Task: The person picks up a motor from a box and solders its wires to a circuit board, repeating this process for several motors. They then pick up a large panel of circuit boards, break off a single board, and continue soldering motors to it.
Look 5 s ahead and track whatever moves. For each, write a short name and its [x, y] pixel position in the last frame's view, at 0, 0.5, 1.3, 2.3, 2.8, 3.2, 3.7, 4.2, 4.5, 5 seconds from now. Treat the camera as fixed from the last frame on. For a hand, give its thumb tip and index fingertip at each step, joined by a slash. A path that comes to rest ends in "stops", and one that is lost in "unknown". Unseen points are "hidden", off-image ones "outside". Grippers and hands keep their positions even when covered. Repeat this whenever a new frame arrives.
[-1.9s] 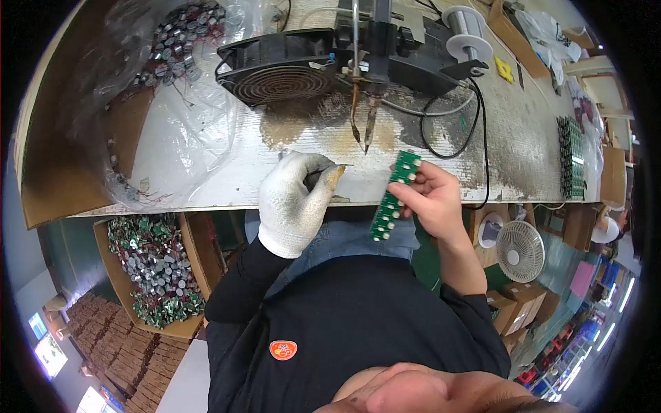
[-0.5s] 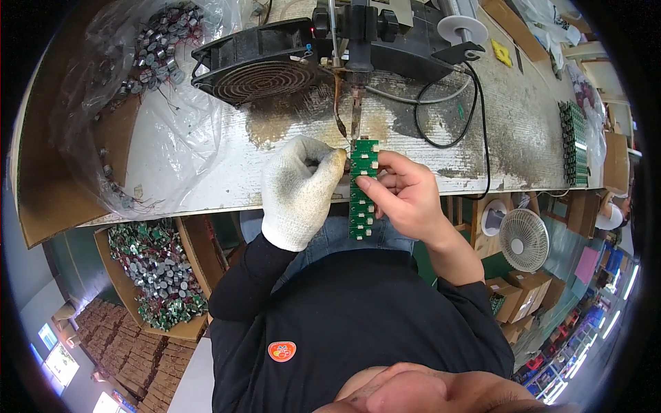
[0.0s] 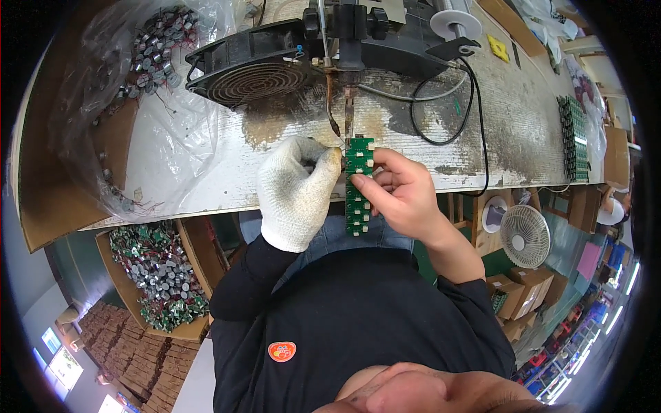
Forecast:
green circuit board strip: [358, 186] [359, 187] [360, 191] [380, 144] [374, 141] [367, 158] [359, 173] stops
small round wired motor: hidden hidden hidden hidden hidden [239, 173] [275, 153] [281, 148] stops
left hand: [334, 154]/[325, 162] [335, 156]/[328, 163] [336, 157]/[328, 164] [168, 115]/[165, 99] [200, 136]/[200, 127] [296, 164]/[299, 162] [333, 166]/[336, 164] [333, 158]/[338, 165] stops
right hand: [359, 182]/[356, 167] [359, 183]/[356, 167] [361, 188]/[358, 172] [380, 145]/[380, 118] [373, 166]/[382, 112] [366, 186]/[378, 127] [358, 202]/[365, 144] [359, 204]/[365, 142] [359, 202]/[367, 142] [360, 209]/[365, 146]

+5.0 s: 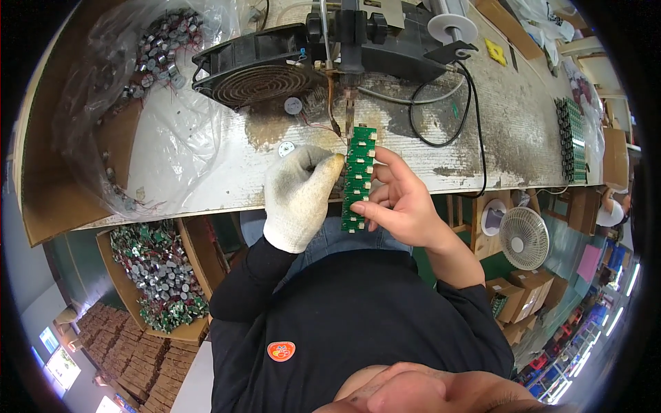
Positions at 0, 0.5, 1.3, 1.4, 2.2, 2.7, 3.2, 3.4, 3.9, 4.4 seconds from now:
green circuit board strip: [358, 179] [360, 178] [369, 165] stops
tangled bunch of small motors: hidden hidden hidden hidden hidden [187, 149] [179, 160] [171, 159] [182, 163] [182, 155]
left hand: [335, 160]/[337, 169] [335, 154]/[338, 166] [196, 120]/[187, 111] [186, 112]/[177, 103] [195, 83]/[184, 81] [192, 151]/[167, 134] [154, 139]/[164, 132] [138, 141]/[145, 132] [161, 197]/[130, 195] [198, 148]/[181, 151]
right hand: [360, 209]/[365, 148] [359, 208]/[366, 149] [368, 191]/[378, 138] stops

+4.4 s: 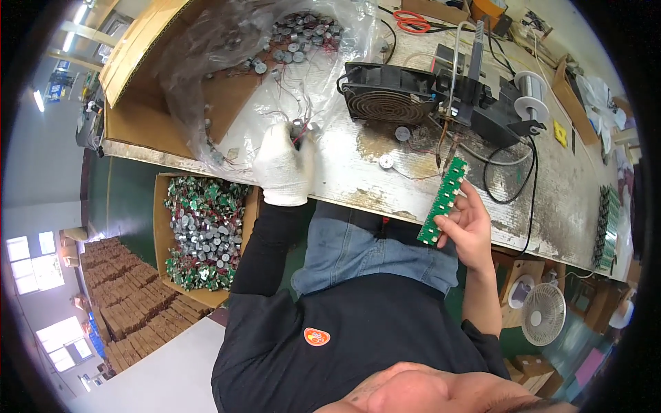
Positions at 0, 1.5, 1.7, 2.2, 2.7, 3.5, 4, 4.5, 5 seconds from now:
small round wired motor: hidden [368, 172] [373, 171] [385, 175] hidden hidden hidden hidden hidden
left hand: [309, 135]/[295, 131] [410, 191]/[411, 190] [415, 193]/[416, 193] [422, 207]/[422, 204] unknown
right hand: [440, 219]/[455, 178] [433, 221]/[450, 179] [433, 219]/[450, 178] [447, 199]/[449, 174] [442, 207]/[446, 176] [434, 215]/[449, 176] stops

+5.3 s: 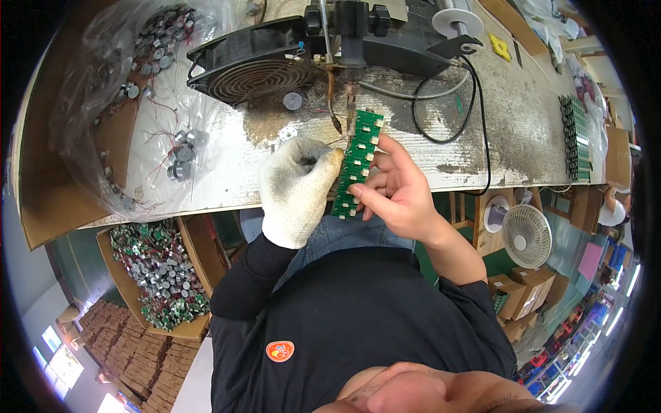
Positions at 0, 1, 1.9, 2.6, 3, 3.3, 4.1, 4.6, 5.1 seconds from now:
green circuit board strip: [357, 163] [370, 146] [361, 152] [363, 144] [363, 143] [362, 144] [361, 149] [368, 137] [370, 134]
small round wired motor: hidden [180, 123] [273, 156] hidden hidden hidden hidden [274, 114] [274, 114]
left hand: [332, 155]/[328, 159] [186, 134]/[181, 125] [322, 171]/[319, 169] [333, 160]/[332, 162] [332, 160]/[332, 163] [334, 160]/[333, 164] [332, 156]/[329, 163] [298, 178]/[279, 148] [179, 146]/[169, 141]
right hand: [357, 191]/[366, 136] [368, 170]/[381, 117] [359, 190]/[376, 121] [359, 185]/[378, 114] [357, 185]/[379, 114] [358, 187]/[379, 117] [356, 190]/[378, 119] [360, 176]/[385, 112] [364, 170]/[384, 110]

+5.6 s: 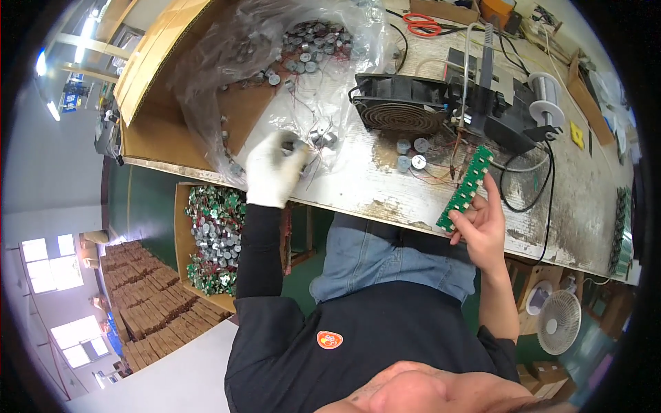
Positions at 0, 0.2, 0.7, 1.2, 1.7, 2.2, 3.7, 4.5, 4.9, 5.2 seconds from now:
small round wired motor: [297, 147] [264, 142] [340, 188] [405, 201] hidden hidden hidden hidden hidden hidden
left hand: [300, 147]/[292, 139] [261, 143]/[262, 134] [337, 162]/[330, 152] [405, 189]/[407, 184] [433, 205]/[435, 204] [433, 195]/[430, 196] [434, 191]/[431, 194] [435, 194]/[433, 196] [439, 196]/[434, 196] [440, 194]/[435, 195]
right hand: [455, 213]/[480, 171] [456, 214]/[481, 172] [455, 214]/[480, 169] [450, 223]/[480, 173] [447, 226]/[477, 173] [451, 222]/[477, 173] stops

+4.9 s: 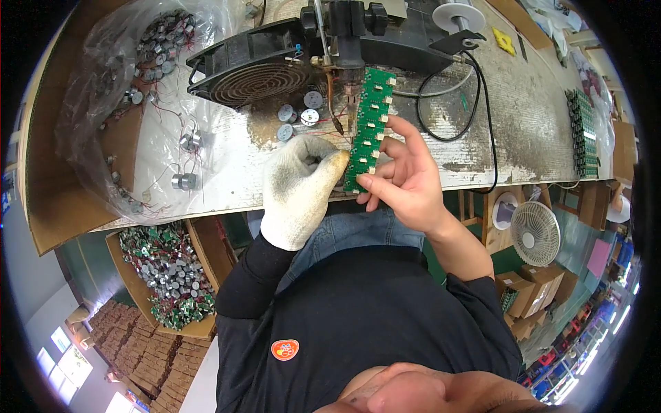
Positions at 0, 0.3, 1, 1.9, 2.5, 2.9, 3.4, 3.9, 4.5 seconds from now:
green circuit board strip: [370, 130] [371, 128] [372, 123] [379, 120] [377, 119] [379, 118] [377, 120] [375, 119] [372, 124]
small round wired motor: hidden hidden hidden [200, 128] [172, 133] [116, 154] [178, 171] [220, 163] [279, 155]
tangled bunch of small motors: [188, 158] [188, 158] [188, 158] [204, 132] [205, 128] [185, 176] stops
left hand: [341, 156]/[337, 157] [342, 154]/[338, 155] [315, 179]/[298, 151] [197, 140]/[188, 131] [183, 133]/[170, 130] [117, 165]/[119, 149] [223, 167]/[216, 163] [250, 160]/[250, 145] [330, 168]/[328, 164]
right hand: [367, 181]/[380, 117] [367, 180]/[381, 115] [369, 173]/[383, 112] [374, 158]/[387, 108] [375, 158]/[388, 106] [375, 158]/[389, 106] [374, 160]/[388, 107] [371, 163]/[385, 108] [370, 170]/[382, 111]

